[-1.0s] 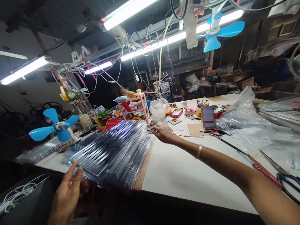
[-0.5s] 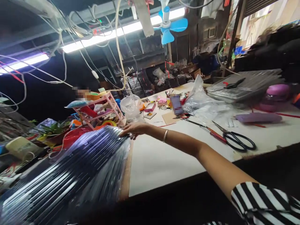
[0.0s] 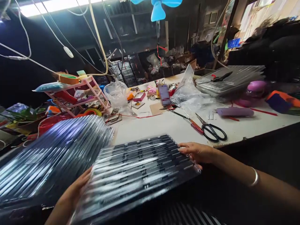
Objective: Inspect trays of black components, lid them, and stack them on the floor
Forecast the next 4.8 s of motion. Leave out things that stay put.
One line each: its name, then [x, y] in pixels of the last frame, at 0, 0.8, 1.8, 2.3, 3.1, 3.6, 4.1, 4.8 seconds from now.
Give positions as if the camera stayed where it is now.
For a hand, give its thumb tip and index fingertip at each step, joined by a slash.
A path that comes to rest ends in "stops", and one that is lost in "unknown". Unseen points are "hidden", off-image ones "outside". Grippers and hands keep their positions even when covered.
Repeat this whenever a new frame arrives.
clear tray of black components: [138, 172] [149, 146] [153, 142] [152, 142] [154, 152] [155, 159] [148, 148] [152, 153]
clear ribbed plastic lid: [138, 169] [148, 145] [73, 132] [93, 122] stops
right hand: [177, 150]/[174, 151] [173, 140]/[169, 133] [179, 135]/[176, 131] [180, 134]/[176, 130] [185, 139]/[182, 137] [193, 147]/[190, 144] [183, 135]/[178, 135] [178, 127]/[167, 129]

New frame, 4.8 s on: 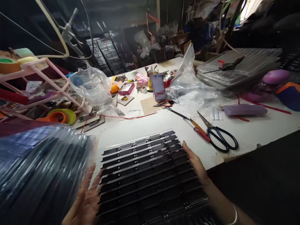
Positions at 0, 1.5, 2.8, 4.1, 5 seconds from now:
clear tray of black components: [146, 178] [148, 181] [144, 178] [148, 169] [146, 166]
left hand: [84, 187]/[92, 167] [96, 190]/[98, 170] [90, 187]/[97, 171] [75, 192]/[100, 168] [94, 182]/[98, 168]
right hand: [182, 140]/[167, 143] [179, 157]/[181, 146] [177, 143]/[165, 143] [178, 145]/[168, 144] [177, 147]/[172, 146]

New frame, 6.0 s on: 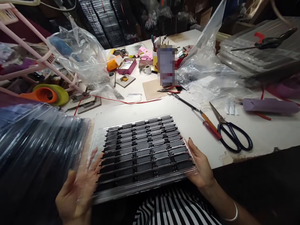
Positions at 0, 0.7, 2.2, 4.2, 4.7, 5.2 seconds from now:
left hand: [78, 169]/[93, 151] [95, 170]/[95, 152] [93, 167]/[99, 156] unknown
right hand: [186, 139]/[176, 132] [183, 140]/[173, 139] [186, 146]/[183, 141] [185, 143]/[179, 136] stops

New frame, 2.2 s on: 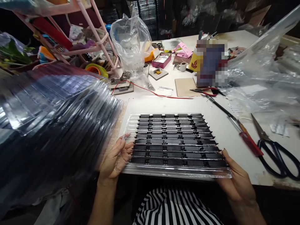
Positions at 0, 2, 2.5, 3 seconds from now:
right hand: [220, 149]/[216, 144] [219, 146]/[213, 138] stops

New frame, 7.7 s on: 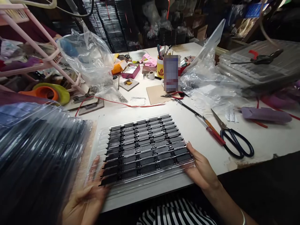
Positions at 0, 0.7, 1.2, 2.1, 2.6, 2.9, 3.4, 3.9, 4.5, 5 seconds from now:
clear tray of black components: [143, 148] [144, 151] [146, 148] [146, 150] [144, 148] [143, 146] [144, 145] [145, 143] [150, 146] [148, 147]
left hand: [88, 184]/[94, 160] [86, 187]/[90, 162] [90, 193]/[93, 160] [88, 191]/[94, 159] [84, 189]/[93, 160] [88, 179]/[94, 160] [90, 178]/[95, 157] [91, 178]/[94, 157] [98, 183]/[98, 158] [98, 183]/[97, 158]
right hand: [186, 141]/[178, 137] [187, 145]/[182, 135] [188, 144]/[182, 135] [189, 149]/[181, 140] [187, 146]/[179, 142] stops

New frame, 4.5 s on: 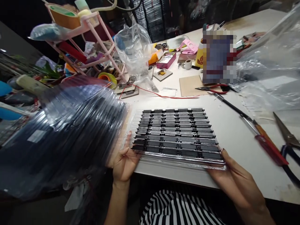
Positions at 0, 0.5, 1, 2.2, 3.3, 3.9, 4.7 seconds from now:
clear tray of black components: [174, 135] [172, 135] [168, 133] [169, 133] [169, 134] [169, 137] [168, 134]
left hand: [130, 149]/[131, 132] [130, 149]/[130, 132] [126, 147]/[129, 132] [124, 145]/[129, 132] [126, 146]/[130, 133] stops
right hand: [222, 148]/[214, 138] [221, 147]/[214, 138] [218, 147]/[211, 133] [218, 150]/[212, 133] [219, 152]/[211, 137] [220, 153]/[213, 138] [218, 152]/[209, 144]

